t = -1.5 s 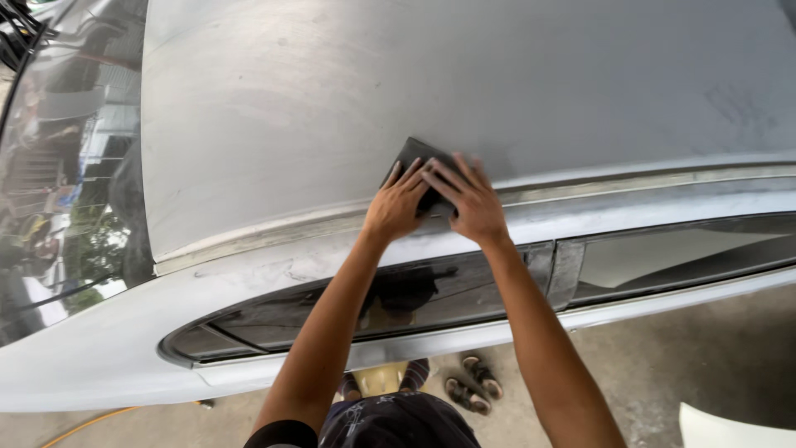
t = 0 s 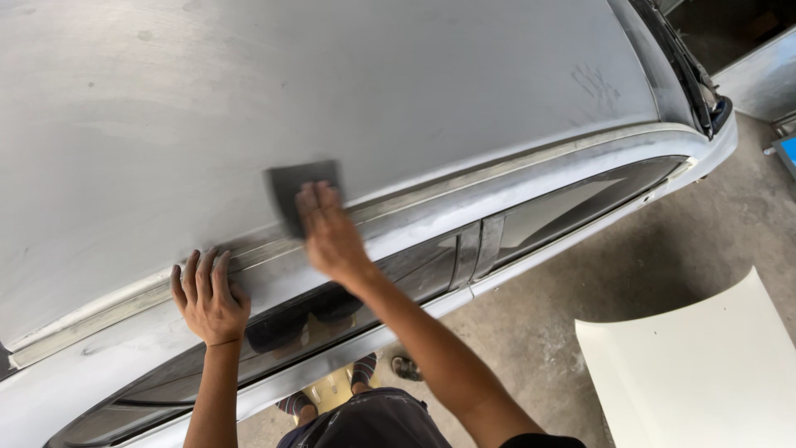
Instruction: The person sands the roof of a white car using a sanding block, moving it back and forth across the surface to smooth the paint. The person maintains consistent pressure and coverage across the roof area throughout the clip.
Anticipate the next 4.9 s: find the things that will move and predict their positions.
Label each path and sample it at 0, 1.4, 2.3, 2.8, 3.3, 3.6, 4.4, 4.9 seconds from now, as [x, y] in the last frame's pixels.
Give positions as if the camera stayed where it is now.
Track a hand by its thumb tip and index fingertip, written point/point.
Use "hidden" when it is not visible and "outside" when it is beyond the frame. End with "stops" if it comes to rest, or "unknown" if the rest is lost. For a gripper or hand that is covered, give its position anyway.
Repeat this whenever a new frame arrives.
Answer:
dark gray sanding pad: [305, 195] [313, 173] [367, 153] [286, 210] [304, 198] [137, 256] [245, 218] [223, 206]
left hand: [222, 280]/[228, 251] [220, 275]/[230, 245] [188, 284]/[187, 267] [193, 299]/[187, 279] [191, 303]/[187, 287] [176, 303]/[157, 292] [177, 310]/[148, 298] [163, 317]/[143, 302]
right hand: [333, 214]/[329, 179] [309, 196]/[338, 163] [352, 187]/[343, 155] [332, 235]/[271, 226] [350, 227]/[281, 215] [219, 268]/[145, 261] [299, 240]/[222, 236] [276, 229]/[202, 220]

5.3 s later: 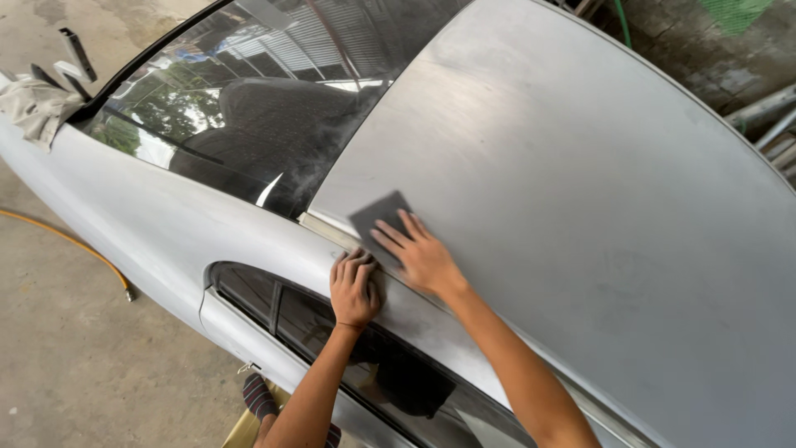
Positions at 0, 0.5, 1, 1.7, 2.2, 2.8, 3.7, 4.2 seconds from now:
dark gray sanding pad: [386, 225] [358, 212] [340, 218] [359, 164] [346, 215] [382, 150] [328, 203] [432, 167]
right hand: [406, 271]/[385, 235] [376, 258]/[361, 223] [367, 234]/[347, 207] [367, 191]/[352, 164] [369, 227]/[350, 198] [359, 188]/[353, 159] [340, 219]/[319, 192] [392, 201]/[393, 173]

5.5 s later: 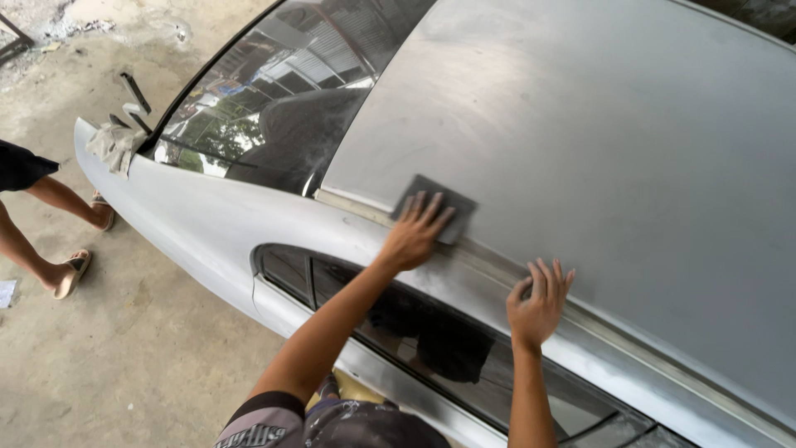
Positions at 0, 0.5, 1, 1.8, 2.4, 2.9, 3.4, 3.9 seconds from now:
dark gray sanding pad: [434, 209] [451, 222] [407, 197] [470, 225] [434, 213] [402, 201] [353, 185] [356, 181]
left hand: [425, 226]/[449, 200] [446, 247]/[459, 220] [413, 225]/[431, 196] [468, 251]/[491, 222] [415, 232]/[441, 214] [399, 228]/[427, 207] [384, 206]/[404, 183] [391, 205]/[405, 178]
right hand: [531, 277]/[529, 265] [541, 294]/[537, 281] [540, 281]/[538, 270] [555, 274]/[566, 263] [574, 295]/[579, 280] [578, 302]/[580, 287] [575, 302]/[578, 286] [572, 304]/[573, 289]

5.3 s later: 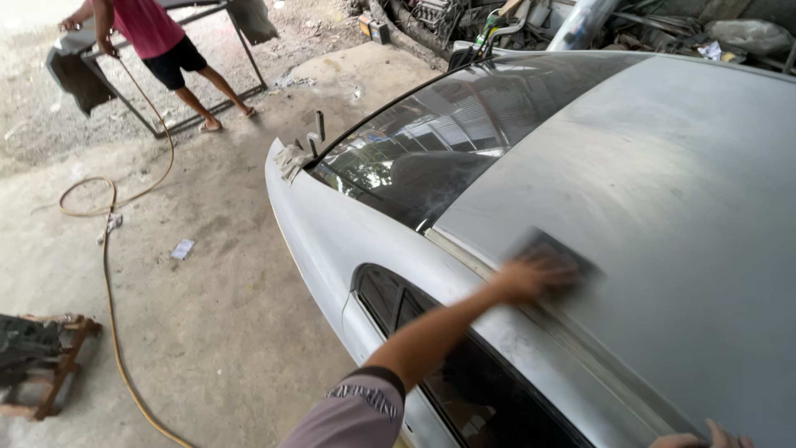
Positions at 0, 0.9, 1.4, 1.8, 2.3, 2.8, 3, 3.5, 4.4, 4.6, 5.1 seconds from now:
dark gray sanding pad: [555, 265] [631, 339] [636, 341] [553, 278] [583, 307] [645, 358] [698, 424] [718, 440] [653, 369] [601, 327] [491, 235]
left hand: [551, 300]/[581, 280] [617, 360]/[652, 343] [618, 352]/[652, 337] [550, 302]/[578, 286] [583, 345]/[610, 319] [647, 397]/[677, 376] [673, 446]/[717, 432] outside/[736, 446] [629, 390]/[675, 381] [592, 357]/[629, 343] [520, 256]/[534, 234]

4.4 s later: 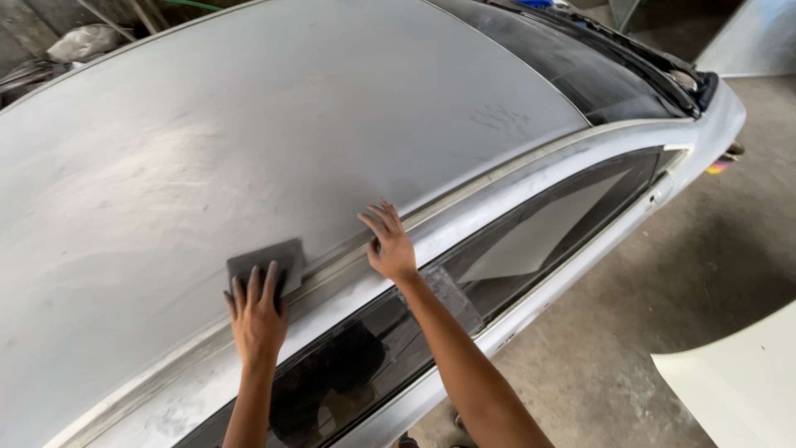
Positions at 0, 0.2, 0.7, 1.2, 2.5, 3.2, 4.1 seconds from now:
dark gray sanding pad: [266, 274] [220, 304] [45, 407] [114, 337] [126, 290] [244, 285] [105, 358]
left hand: [285, 297]/[277, 262] [252, 319]/[241, 284] [104, 369]/[79, 344] [163, 325]/[149, 298] [184, 285]/[169, 256] [241, 300]/[240, 269] [150, 358]/[131, 326]
right hand: [376, 235]/[362, 212] [350, 244]/[334, 227] [333, 253]/[322, 243] [349, 253]/[338, 242] [351, 262]/[338, 249] [339, 260]/[327, 247] [283, 281]/[273, 261]

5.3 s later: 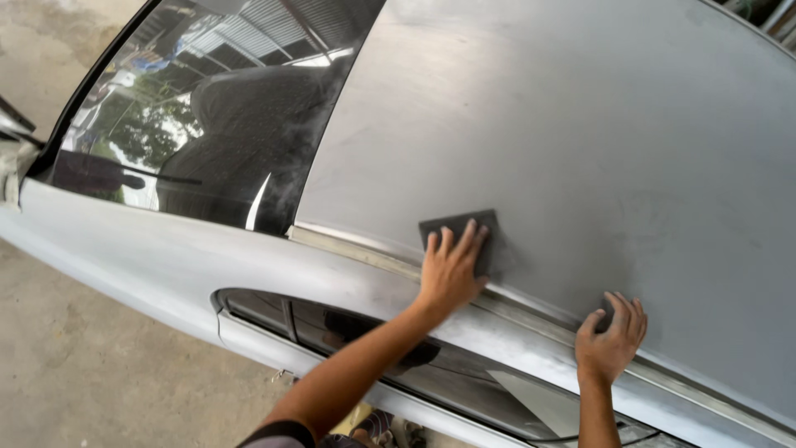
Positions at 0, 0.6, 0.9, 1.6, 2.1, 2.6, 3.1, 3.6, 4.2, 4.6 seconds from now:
dark gray sanding pad: [459, 244] [431, 219] [432, 217] [431, 236] [419, 216] [387, 205] [345, 155] [355, 137] [376, 136] [362, 109]
left hand: [487, 279]/[485, 226] [433, 252]/[446, 211] [445, 238]/[448, 207] [448, 259]/[438, 219] [418, 224]/[414, 187] [410, 225]/[403, 189] [403, 174]/[380, 143] [396, 151]/[376, 120] [409, 157]/[402, 127] [401, 125]/[388, 96]
right hand: [601, 312]/[607, 297] [588, 304]/[598, 287] [577, 291]/[590, 274] [585, 317]/[593, 294] [590, 307]/[598, 290] [594, 313]/[603, 297] [591, 314]/[603, 298] [585, 312]/[600, 293] [584, 317]/[597, 299] [586, 323]/[596, 309]

